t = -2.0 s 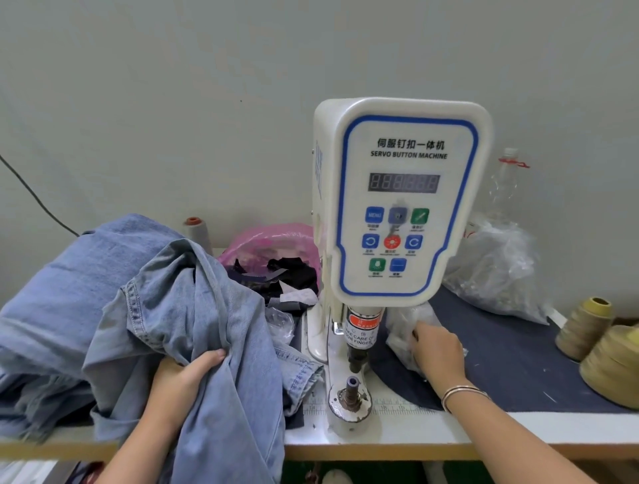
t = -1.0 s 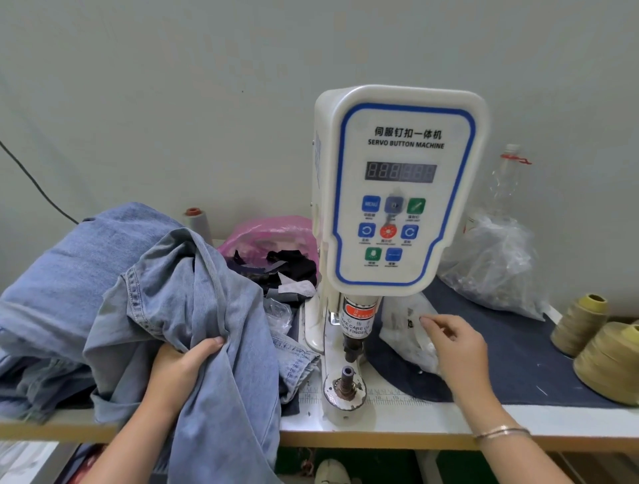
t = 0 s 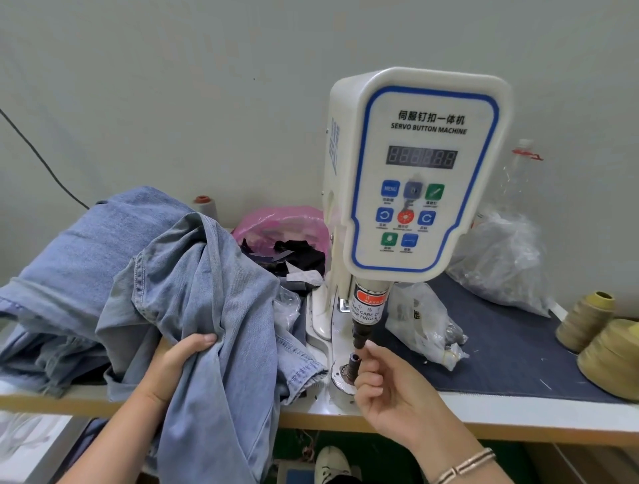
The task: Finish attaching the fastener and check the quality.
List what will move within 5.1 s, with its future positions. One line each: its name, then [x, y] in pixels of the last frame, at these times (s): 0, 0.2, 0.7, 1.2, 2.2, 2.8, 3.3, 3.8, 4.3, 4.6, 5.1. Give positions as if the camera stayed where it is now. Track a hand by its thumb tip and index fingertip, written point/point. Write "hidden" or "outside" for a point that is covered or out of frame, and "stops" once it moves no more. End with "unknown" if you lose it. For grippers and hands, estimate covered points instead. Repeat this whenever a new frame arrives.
light blue jeans: [205, 334] [203, 334] [154, 323] [154, 340] [161, 340] [162, 338] [160, 339] [160, 339] [162, 343] [162, 344] [264, 347]
small metal rivet tack: hidden hidden hidden hidden hidden hidden [249, 308] [361, 354] [355, 350] [356, 351] hidden
left hand: [212, 336]/[217, 322] [212, 336]/[219, 324] [148, 327]/[150, 332] [180, 345]/[172, 362] [184, 345]/[172, 361] [184, 345]/[168, 363] [183, 344]/[171, 363] [181, 342]/[171, 358] [184, 343]/[168, 360] [184, 343]/[171, 360] [305, 368]/[302, 330]
right hand: [359, 345]/[355, 355] [362, 346]/[358, 351] [212, 314]/[197, 326] [265, 301]/[268, 307] [251, 305]/[251, 308] [257, 311]/[260, 319] [254, 308]/[253, 315] [363, 358]/[358, 360] [357, 352]/[353, 343] [357, 358]/[353, 344] [313, 405]/[325, 341]

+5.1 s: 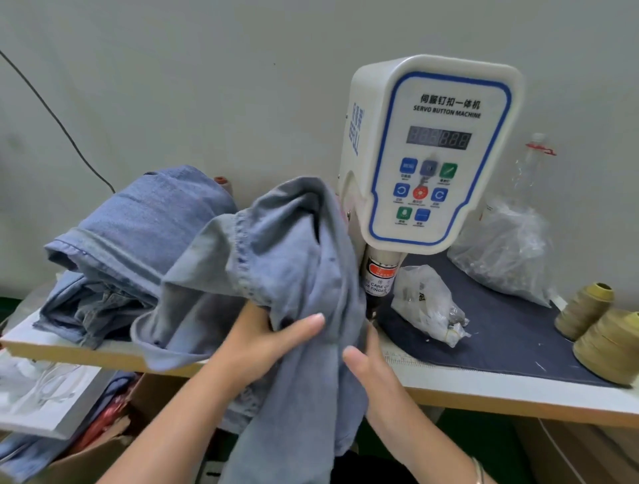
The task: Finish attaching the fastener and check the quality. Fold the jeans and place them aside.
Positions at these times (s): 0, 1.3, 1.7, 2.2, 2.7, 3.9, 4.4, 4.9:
light blue jeans: [285, 309] [289, 331] [265, 341] [253, 337] [270, 393] [315, 374] [277, 305] [230, 278]
darker blue folded jeans: [135, 250] [135, 250] [135, 250] [135, 250] [135, 250] [233, 258] [175, 182] [118, 229]
left hand: [322, 327]/[319, 297] [305, 255]/[315, 251] [194, 374]/[219, 325] [167, 234]/[183, 240] [255, 316]/[262, 315] [313, 265]/[304, 232] [124, 169]/[131, 146] [73, 162]/[79, 201]
right hand: [327, 360]/[337, 311] [272, 357]/[276, 317] [272, 254]/[263, 258] [293, 398]/[283, 374] [281, 389]/[273, 314] [310, 398]/[317, 347] [310, 318]/[305, 285] [265, 212]/[271, 184]

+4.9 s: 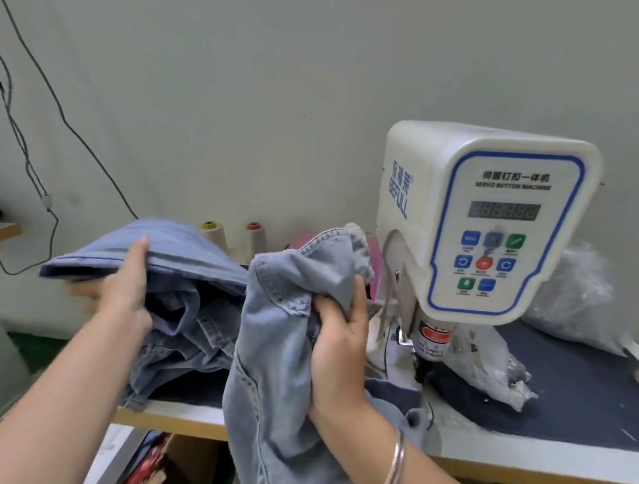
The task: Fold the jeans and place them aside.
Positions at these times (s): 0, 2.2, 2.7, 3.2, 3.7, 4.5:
light blue jeans: [290, 364] [340, 369] [340, 369] [340, 369] [334, 391] [325, 426]

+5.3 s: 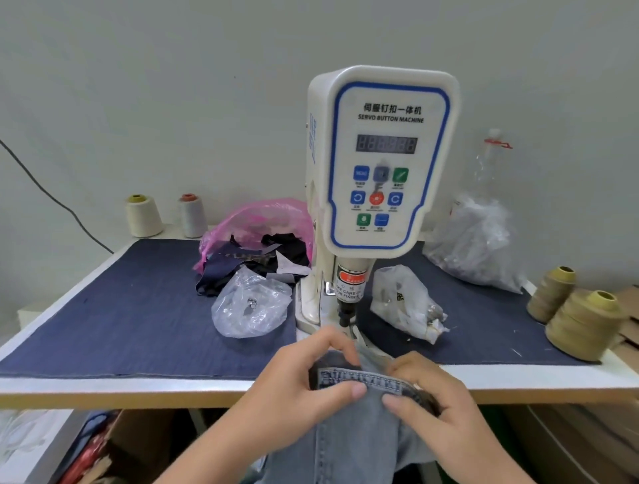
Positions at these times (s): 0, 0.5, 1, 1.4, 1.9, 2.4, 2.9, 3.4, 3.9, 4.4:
light blue jeans: [354, 424] [379, 446] [377, 422] [386, 435] [340, 413] [336, 398] [362, 414] [341, 402] [345, 405] [347, 405]
left hand: [369, 387]/[357, 367] [380, 448]/[367, 428] [373, 421]/[364, 350] [370, 416]/[360, 443] [329, 342]/[335, 347] [325, 313]/[328, 317] [328, 377]/[345, 374] [330, 334]/[335, 335] [331, 329]/[333, 308] [325, 336]/[331, 313]
right hand: [376, 397]/[377, 397] [399, 384]/[370, 390] [387, 349]/[367, 358] [374, 441]/[370, 418] [354, 345]/[341, 338] [361, 365]/[348, 357] [378, 379]/[360, 376] [363, 318]/[376, 343] [372, 321]/[364, 314] [379, 330]/[367, 306]

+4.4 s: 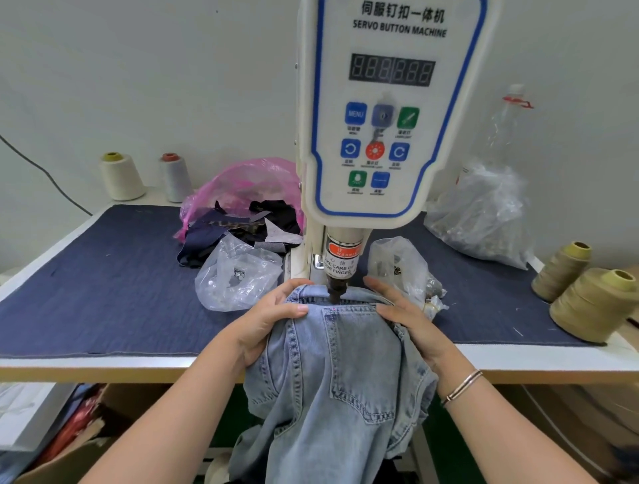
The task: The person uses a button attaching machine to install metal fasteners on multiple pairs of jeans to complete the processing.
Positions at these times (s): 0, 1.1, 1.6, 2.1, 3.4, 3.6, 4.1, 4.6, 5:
light blue jeans: [334, 384] [333, 386] [324, 406] [315, 393] [307, 395] [311, 401] [307, 404] stops
small metal rivet cap: hidden hidden hidden hidden [396, 259] [351, 299] [334, 305] stops
left hand: [313, 313]/[321, 287] [314, 317]/[322, 294] [293, 322]/[295, 330] [284, 321]/[289, 326] [286, 319]/[294, 322] stops
right hand: [373, 307]/[361, 281] [368, 313]/[356, 288] [360, 318]/[351, 319] [396, 279]/[403, 276] [399, 258]/[398, 266] [350, 302]/[355, 311] [337, 308]/[327, 306] [336, 304]/[336, 308] [340, 301]/[334, 304]

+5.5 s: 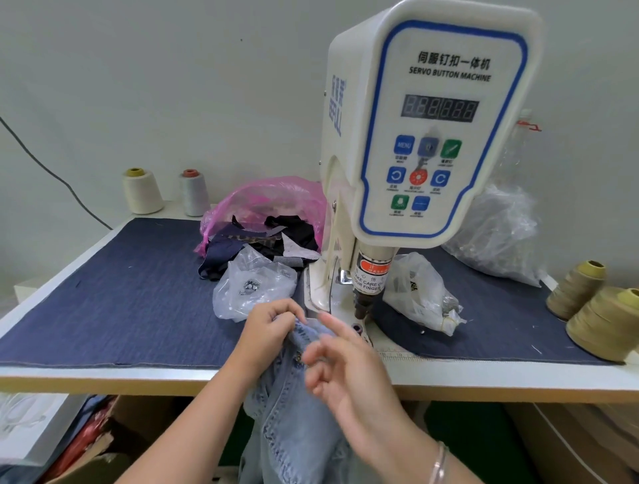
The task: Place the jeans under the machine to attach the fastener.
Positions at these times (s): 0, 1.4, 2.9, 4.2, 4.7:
light blue jeans: [300, 414] [296, 412] [318, 417] [320, 407] [338, 416]
small metal rivet tack: hidden [250, 276] [355, 324] hidden hidden
left hand: [291, 324]/[304, 329] [292, 331]/[294, 333] [287, 335]/[301, 341] [268, 315]/[296, 310] [304, 351]/[313, 348]
right hand: [316, 339]/[307, 315] [257, 274]/[261, 273] [352, 324]/[356, 329] [374, 376]/[362, 357] [380, 336]/[369, 350]

